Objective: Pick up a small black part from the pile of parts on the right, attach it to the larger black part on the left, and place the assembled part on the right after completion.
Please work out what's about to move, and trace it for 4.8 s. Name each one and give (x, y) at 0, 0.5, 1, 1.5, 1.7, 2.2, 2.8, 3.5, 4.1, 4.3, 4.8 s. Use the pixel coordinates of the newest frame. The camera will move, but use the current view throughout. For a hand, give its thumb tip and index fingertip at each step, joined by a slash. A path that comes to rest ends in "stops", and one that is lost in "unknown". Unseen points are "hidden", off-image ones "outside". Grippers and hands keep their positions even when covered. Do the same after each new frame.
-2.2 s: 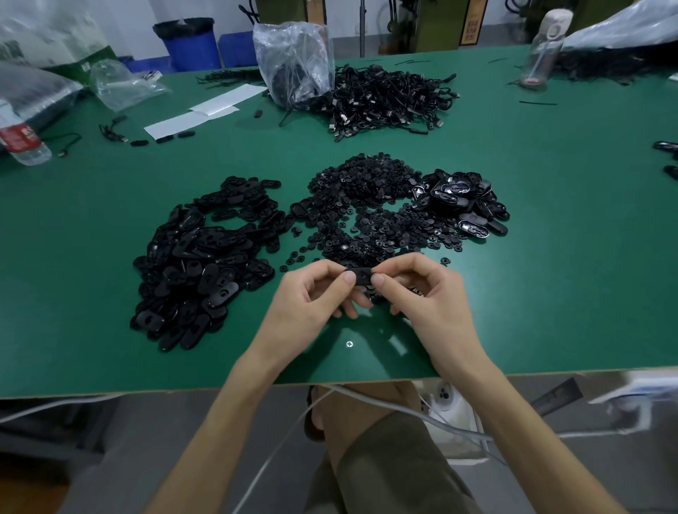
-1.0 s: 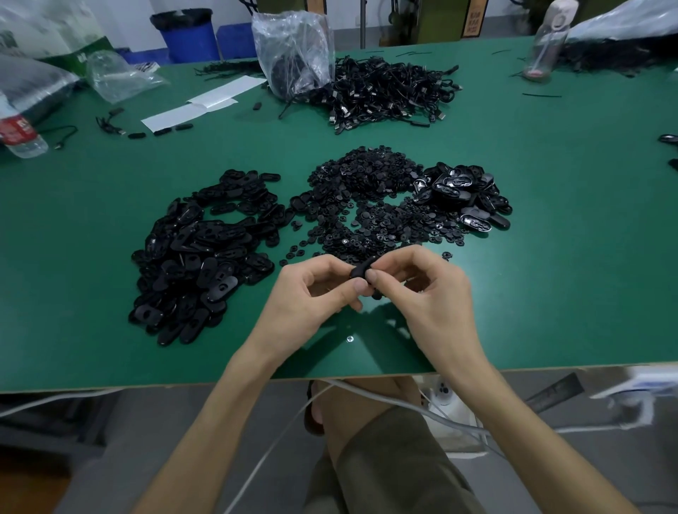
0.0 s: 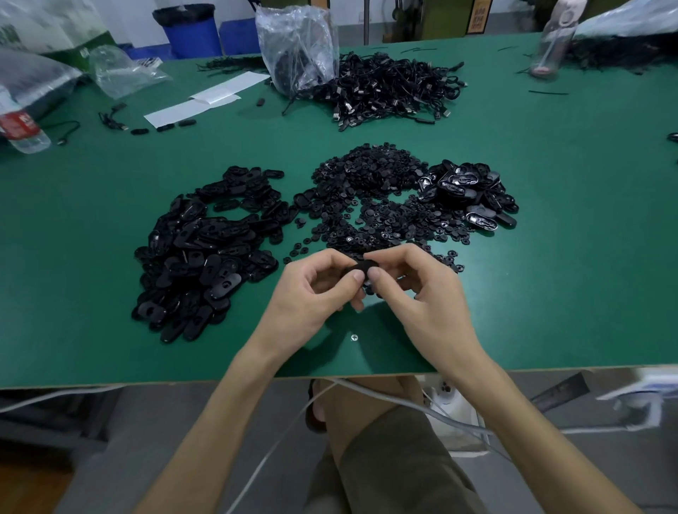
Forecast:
black oval plastic shell: (363, 266) (358, 278) (365, 272) (366, 275) (383, 251) (474, 237) (472, 245) (469, 255) stops
black oval plastic shell: hidden hidden hidden hidden hidden hidden (365, 239) (354, 252) (358, 258) (363, 262) (373, 262)
left hand: (358, 274)/(363, 279) (356, 283)/(365, 280) (358, 280)/(368, 274) (357, 279)/(365, 275) (335, 258)/(344, 249) (228, 278)/(224, 265) (368, 246)/(372, 236) (359, 256)/(354, 247) (363, 269)/(356, 246) (370, 278)/(362, 249) (375, 270)/(375, 251)
right hand: (372, 271)/(368, 260) (364, 288)/(369, 284) (375, 282)/(378, 276) (375, 281)/(379, 276) (400, 258)/(403, 250) (448, 247)/(476, 234) (403, 264)/(405, 237) (392, 258)/(393, 264) (395, 254)/(385, 261) (391, 267)/(387, 261) (393, 262)/(393, 259)

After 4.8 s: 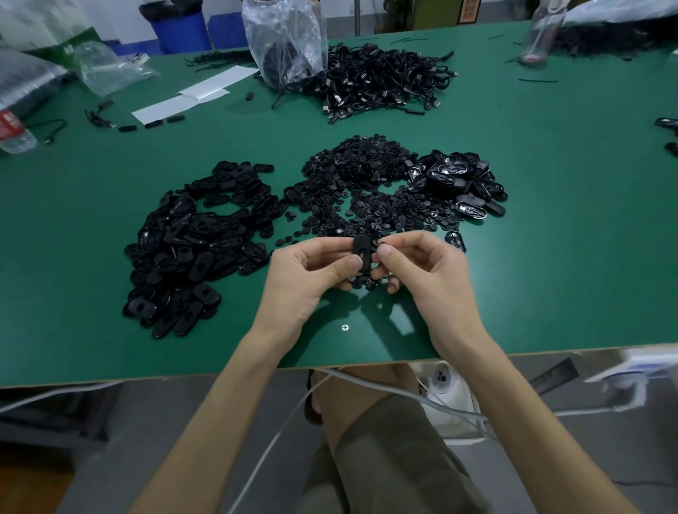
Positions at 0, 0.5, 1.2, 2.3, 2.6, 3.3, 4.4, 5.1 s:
black oval plastic shell: (361, 252) (358, 250) (356, 254) (364, 260) (367, 259) (367, 261) (348, 261) (358, 260)
left hand: (363, 260)/(363, 241) (358, 257)/(355, 233) (345, 246)/(346, 249) (357, 261)/(358, 253) (361, 266)/(359, 253) (364, 266)/(361, 253) (352, 272)/(350, 260) (359, 269)/(359, 252)
right hand: (381, 252)/(381, 248) (379, 254)/(378, 245) (371, 261)/(374, 260) (374, 262)/(370, 259) (379, 259)/(376, 255) (379, 259)/(374, 257) (364, 267)/(360, 261) (376, 260)/(374, 254)

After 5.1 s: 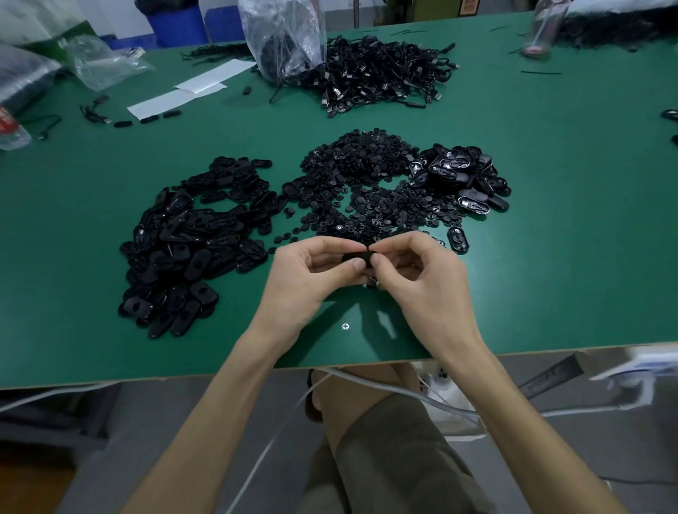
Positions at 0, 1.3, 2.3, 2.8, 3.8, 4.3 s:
black oval plastic shell: hidden hidden (329, 241) (331, 245) (338, 248) (344, 249)
small black round button: hidden hidden (365, 270) (388, 246) (382, 242) (385, 240)
left hand: (360, 266)/(360, 249) (197, 282)/(198, 247) (330, 242)/(324, 234) (326, 247)/(330, 226) (352, 259)/(339, 229) (357, 260)/(345, 230)
right hand: (377, 257)/(376, 251) (452, 228)/(478, 217) (364, 267)/(370, 270) (391, 244)/(391, 246) (387, 244)/(384, 240) (390, 241)/(387, 239)

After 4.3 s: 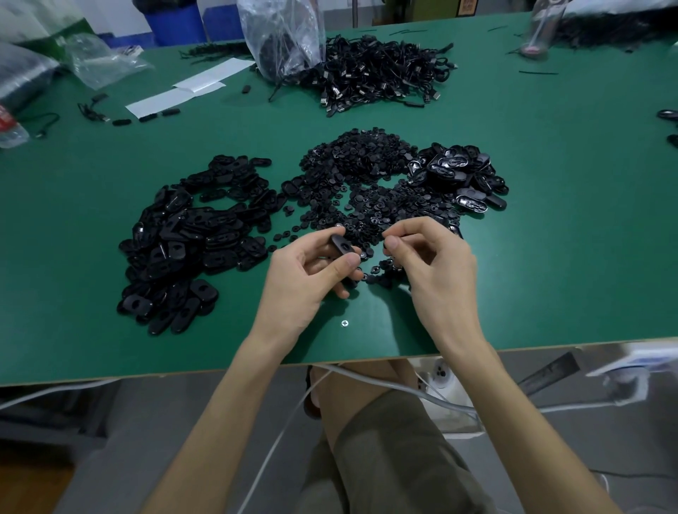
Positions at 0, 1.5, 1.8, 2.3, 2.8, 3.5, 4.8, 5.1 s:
black oval plastic shell: (343, 247) (346, 246) (347, 247) (342, 243) (343, 245) (349, 261) (358, 254) (357, 255)
small black round button: (385, 237) (374, 242) (368, 243) (374, 240) (370, 244) (362, 253) hidden hidden
left hand: (356, 257)/(344, 228) (357, 260)/(349, 229) (358, 259)/(350, 231) (353, 254)/(346, 230) (355, 257)/(348, 232) (342, 244)/(347, 247) (359, 263)/(357, 248) (357, 264)/(356, 250)
right hand: (389, 239)/(386, 237) (381, 248)/(374, 237) (372, 253)/(373, 241) (378, 248)/(377, 237) (375, 251)/(374, 241) (367, 256)/(367, 250) stops

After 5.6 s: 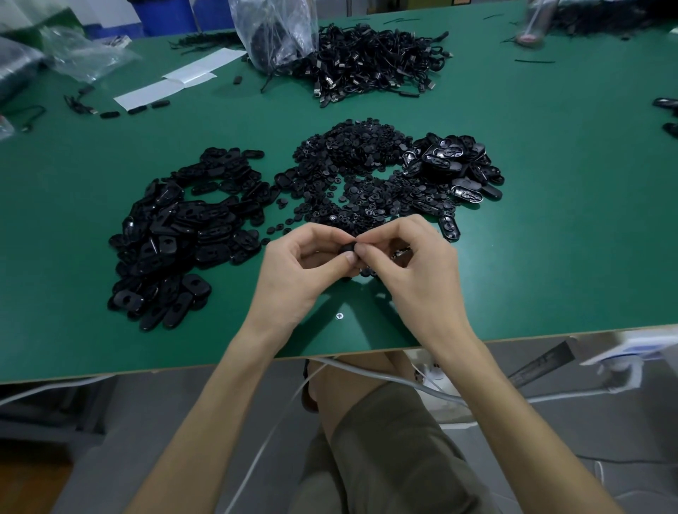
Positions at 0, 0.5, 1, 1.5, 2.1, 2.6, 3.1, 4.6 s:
black oval plastic shell: (349, 249) (352, 246) (353, 244) (360, 239) (354, 243) (352, 247) (353, 242) (341, 255)
right hand: (363, 247)/(363, 244) (366, 243)/(366, 240) (369, 241)/(367, 239) (375, 238)/(375, 235) (366, 243)/(364, 241) (363, 249)/(358, 244) (367, 241)/(359, 220) (355, 259)/(354, 257)

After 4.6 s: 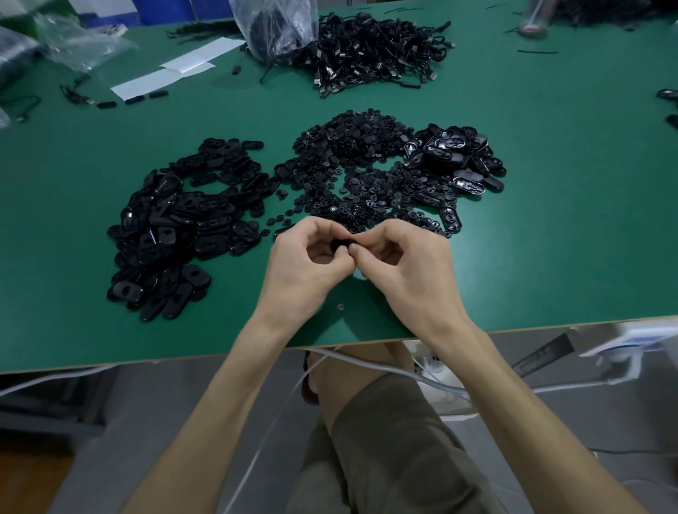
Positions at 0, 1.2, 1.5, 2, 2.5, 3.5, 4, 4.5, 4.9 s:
black oval plastic shell: (342, 245) (351, 240) (389, 213) (449, 210) stops
small black round button: hidden hidden hidden hidden (380, 254) (381, 224) (385, 222) (379, 225) (374, 235)
left hand: (347, 252)/(350, 240) (351, 248)/(350, 234) (314, 226)/(322, 210) (221, 242)/(215, 234) (356, 238)/(360, 223) (346, 241)/(354, 239) (365, 241)/(363, 243) (362, 252)/(368, 230) (363, 254)/(367, 231)
right hand: (356, 250)/(355, 248) (364, 241)/(365, 241) (407, 213)/(405, 209) (450, 224)/(454, 200) (381, 255)/(389, 249) (385, 223)/(389, 231) (387, 228)/(389, 225) (389, 231)/(380, 224) (383, 237)/(377, 233)

